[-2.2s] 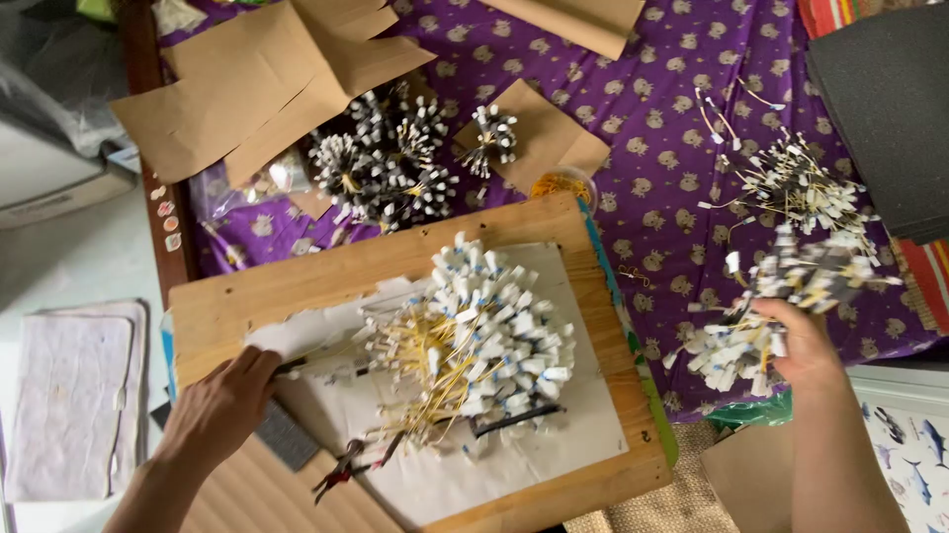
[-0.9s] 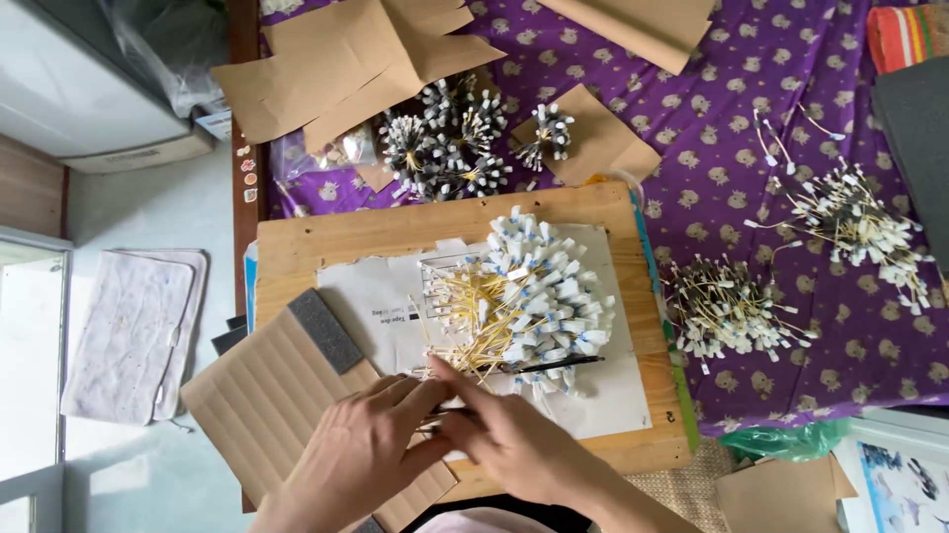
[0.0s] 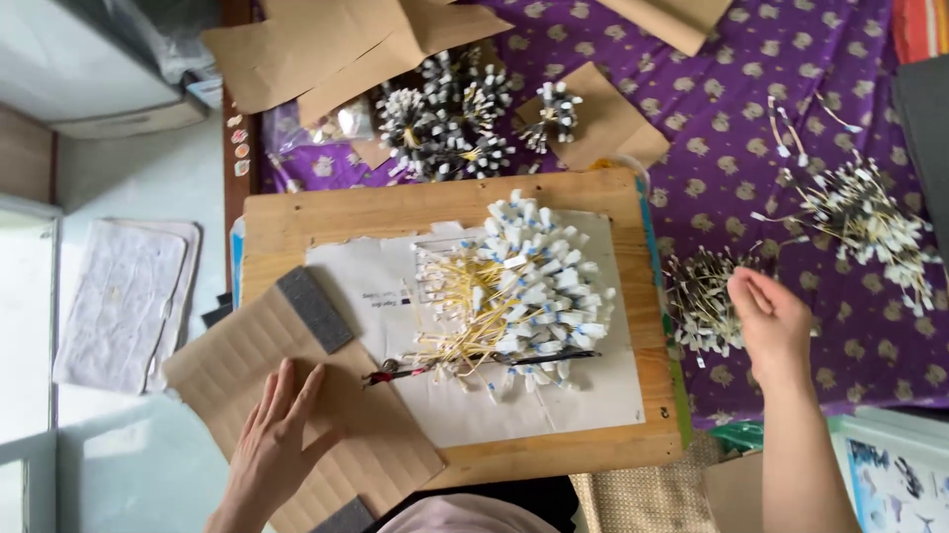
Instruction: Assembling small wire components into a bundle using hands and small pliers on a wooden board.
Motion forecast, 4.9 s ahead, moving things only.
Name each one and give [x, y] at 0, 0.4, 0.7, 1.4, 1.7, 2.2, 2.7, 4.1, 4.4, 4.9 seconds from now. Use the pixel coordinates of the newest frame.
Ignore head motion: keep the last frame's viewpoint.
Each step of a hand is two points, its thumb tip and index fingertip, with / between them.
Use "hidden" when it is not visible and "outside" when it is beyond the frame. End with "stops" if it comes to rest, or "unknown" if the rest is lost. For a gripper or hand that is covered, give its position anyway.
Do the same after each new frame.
brown backing sheet with foam pads: [304, 407] [295, 413] [298, 403] [281, 435] stops
small gray foam pad: hidden hidden hidden [298, 501] [320, 460] [320, 460] [310, 456] [412, 372] [403, 375] [400, 413]
yellow wire with white connectors: hidden hidden hidden hidden hidden hidden [454, 309] [418, 380] [411, 380] [391, 426]
left hand: [338, 432]/[317, 367] [336, 412]/[320, 366] [342, 523]/[337, 477] outside [286, 499]/[281, 471] [292, 491]/[292, 467] [264, 492]/[268, 480] [392, 384]/[397, 387] [361, 410]/[402, 430] [382, 452]/[369, 401]
right hand: [732, 282]/[740, 270] [504, 372]/[498, 353] [394, 506]/[363, 477] [399, 484]/[399, 474] [457, 347]/[451, 355] [478, 279]/[471, 293] [447, 311]/[434, 304] [419, 391]/[398, 374] [400, 383]/[399, 386] [394, 433]/[392, 427]

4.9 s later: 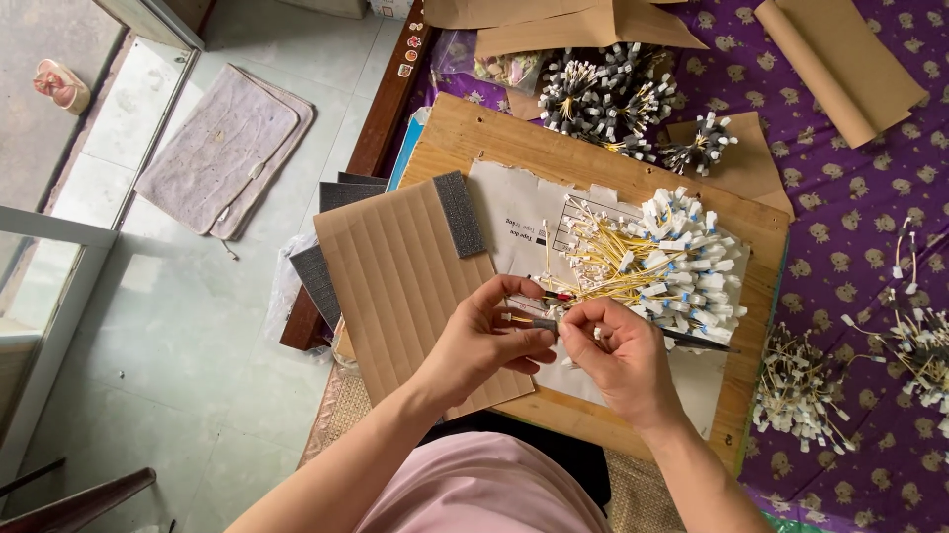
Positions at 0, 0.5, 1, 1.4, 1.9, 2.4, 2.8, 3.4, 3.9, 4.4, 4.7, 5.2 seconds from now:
small gray foam pad: [543, 323] [543, 327] [542, 339] [542, 349] [541, 360] stops
yellow wire with white connectors: [556, 324] [564, 329] [572, 357] [568, 362] stops
small gray foam pad: hidden hidden hidden hidden hidden hidden hidden hidden [443, 337] [553, 342] [549, 334] [542, 321]
yellow wire with white connectors: hidden hidden hidden hidden [527, 287] [534, 294] [554, 293] [557, 301] [556, 300] [565, 299] [563, 301] [559, 305]
left hand: [553, 339]/[542, 297] [540, 351]/[538, 279] [542, 354]/[547, 345] [570, 341]/[570, 322] [520, 289]/[517, 282] [507, 275]/[503, 280] [461, 370]/[463, 351] [433, 439]/[408, 454] [446, 363]/[439, 354] [546, 348]/[535, 349] [530, 331]/[522, 332] [560, 338]/[537, 320]
right hand: [561, 329]/[560, 324] [561, 339]/[556, 341] [623, 339]/[620, 336] [569, 353]/[564, 345] [539, 297]/[522, 275] [545, 300]/[535, 297] [555, 297]/[547, 285] [557, 310]/[553, 298] [553, 306]/[552, 297] [535, 317]/[550, 277] [553, 294]/[557, 263] [550, 311]/[559, 257]

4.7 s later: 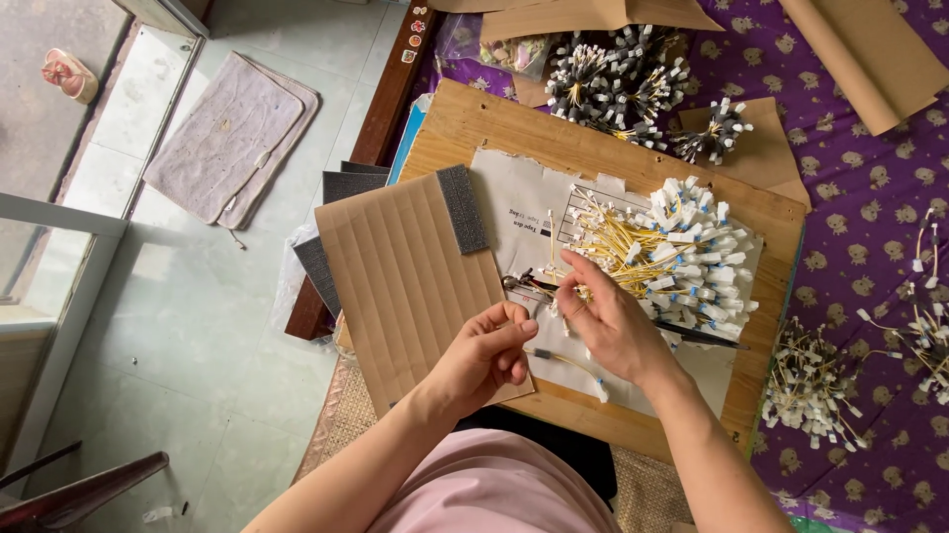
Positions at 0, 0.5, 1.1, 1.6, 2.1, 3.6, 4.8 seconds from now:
small gray foam pad: [552, 328] [545, 315] [547, 301] [548, 296] [549, 289] [553, 277] [537, 344]
yellow wire with white connectors: [566, 295] [562, 299] [561, 298] [564, 296] [568, 291] [573, 285] [576, 370]
left hand: [533, 325]/[525, 326] [563, 333]/[540, 314] [548, 305]/[551, 323] [551, 294]/[555, 313] [550, 295]/[549, 342] [533, 265]/[544, 224] [415, 403]/[434, 373]
right hand: [555, 288]/[561, 255] [553, 305]/[564, 249] [567, 303]/[553, 274] [567, 301]/[554, 275] [563, 286]/[560, 285] [568, 283]/[570, 292] [551, 250]/[546, 260]

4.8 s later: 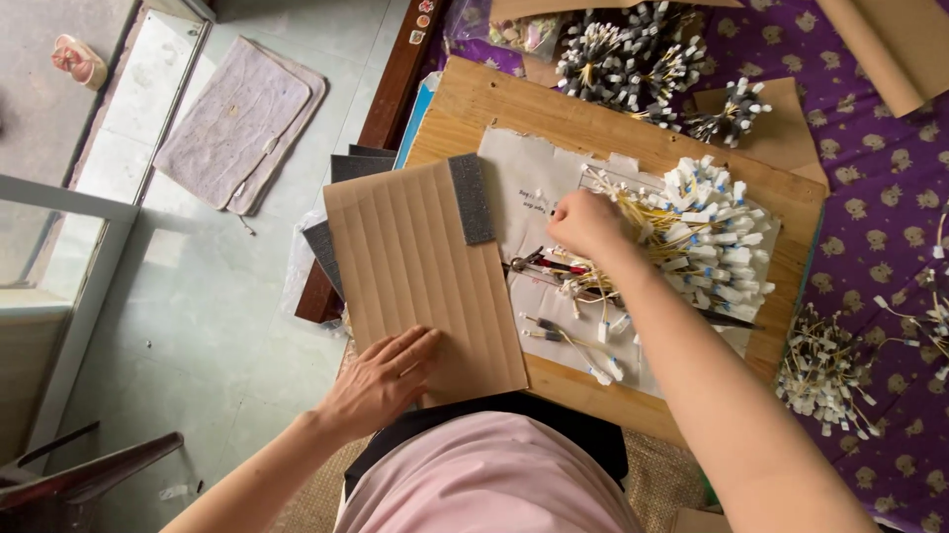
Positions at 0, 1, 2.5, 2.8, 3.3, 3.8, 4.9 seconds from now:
brown backing sheet with foam pads: [424, 284] [439, 242] [426, 238] stops
small gray foam pad: hidden hidden [556, 274] [555, 278] [558, 272] [564, 303] hidden
yellow wire with white connectors: [560, 216] [463, 320] [573, 268] [575, 269] [580, 269] [597, 299] [585, 311]
left hand: [424, 382]/[442, 352] [408, 354]/[417, 330] [553, 285]/[544, 285] [553, 286]/[543, 287] [563, 273]/[545, 280] [563, 303]/[576, 281] [574, 327]/[569, 308]
right hand: [561, 230]/[555, 240] [463, 323]/[464, 316] [578, 281]/[562, 270] [577, 281]/[561, 269] [576, 278]/[571, 270] [584, 294]/[583, 298] [633, 262]/[627, 265]

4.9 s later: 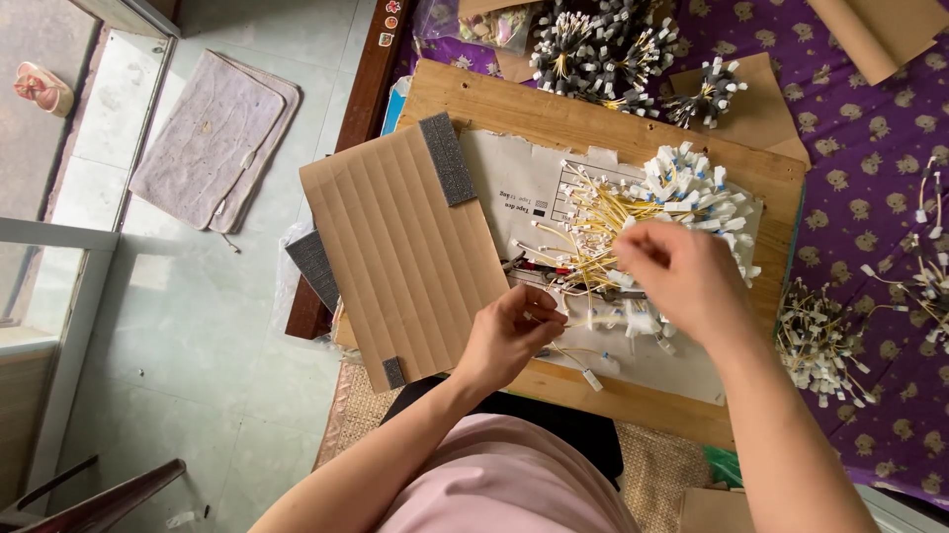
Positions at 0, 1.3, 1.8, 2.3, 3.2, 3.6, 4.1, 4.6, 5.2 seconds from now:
yellow wire with white connectors: [571, 314] [574, 337] stops
small gray foam pad: hidden hidden [505, 308] [545, 277] [544, 278] [538, 277] [542, 295] [539, 301] [544, 322]
yellow wire with white connectors: [611, 252] [550, 271] [544, 261] [559, 273] [563, 273] [569, 289] [562, 299] [563, 306] [563, 329]
left hand: [563, 329]/[557, 309] [400, 390]/[379, 408] [502, 319]/[497, 304] [543, 284]/[534, 287] [541, 288]/[540, 319] [494, 251]/[552, 276] [543, 315]/[548, 263] [509, 273]/[526, 244] [494, 329]/[494, 291]
right hand: [616, 261]/[611, 263] [561, 272]/[552, 267] [555, 273]/[543, 259] [558, 277]/[546, 261] [564, 279]/[558, 268] [572, 298]/[566, 290] [569, 300]/[564, 299] [556, 311]/[556, 312] [562, 332]/[559, 327]

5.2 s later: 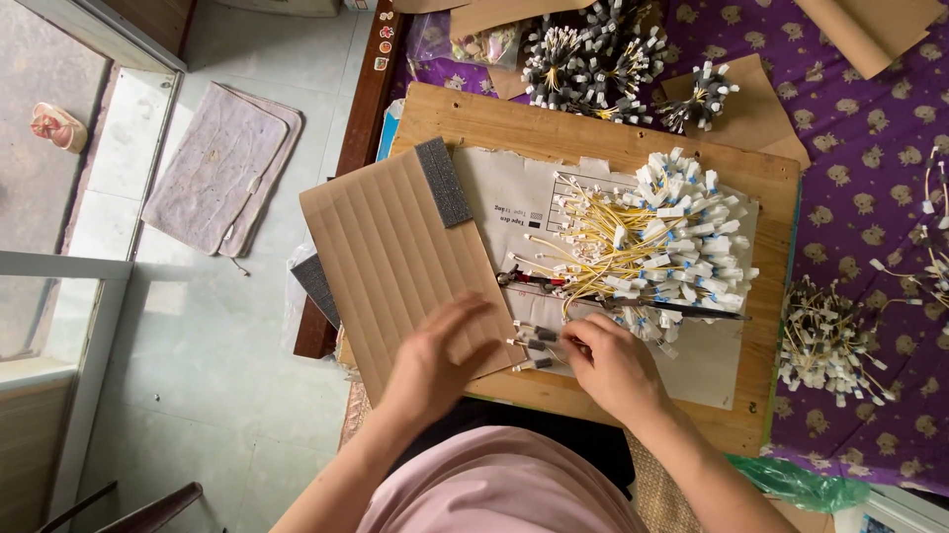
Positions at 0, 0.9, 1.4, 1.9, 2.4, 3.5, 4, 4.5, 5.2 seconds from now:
brown backing sheet with foam pads: [406, 271] [242, 320] [383, 251] [424, 200] stops
small gray foam pad: hidden hidden hidden hidden [362, 217] [503, 294] [537, 286] [535, 280] [519, 307]
yellow wire with white connectors: hidden hidden hidden [562, 243] [555, 251] [540, 281] [552, 283] [551, 270] [530, 309]
left hand: [495, 344]/[493, 306] [191, 230]/[224, 245] [424, 163]/[426, 172] [366, 225]/[380, 185] [364, 237]/[364, 200] [494, 304]/[492, 297] [534, 294]/[526, 301] [529, 286]/[547, 326] [500, 288]/[517, 269]
right hand: [564, 343]/[561, 338] [570, 261]/[578, 257] [477, 275]/[475, 241] [577, 251]/[571, 235] [571, 261]/[573, 276] [539, 290]/[534, 282] [554, 289]/[544, 276] [558, 281]/[558, 283] [538, 319]/[530, 317]

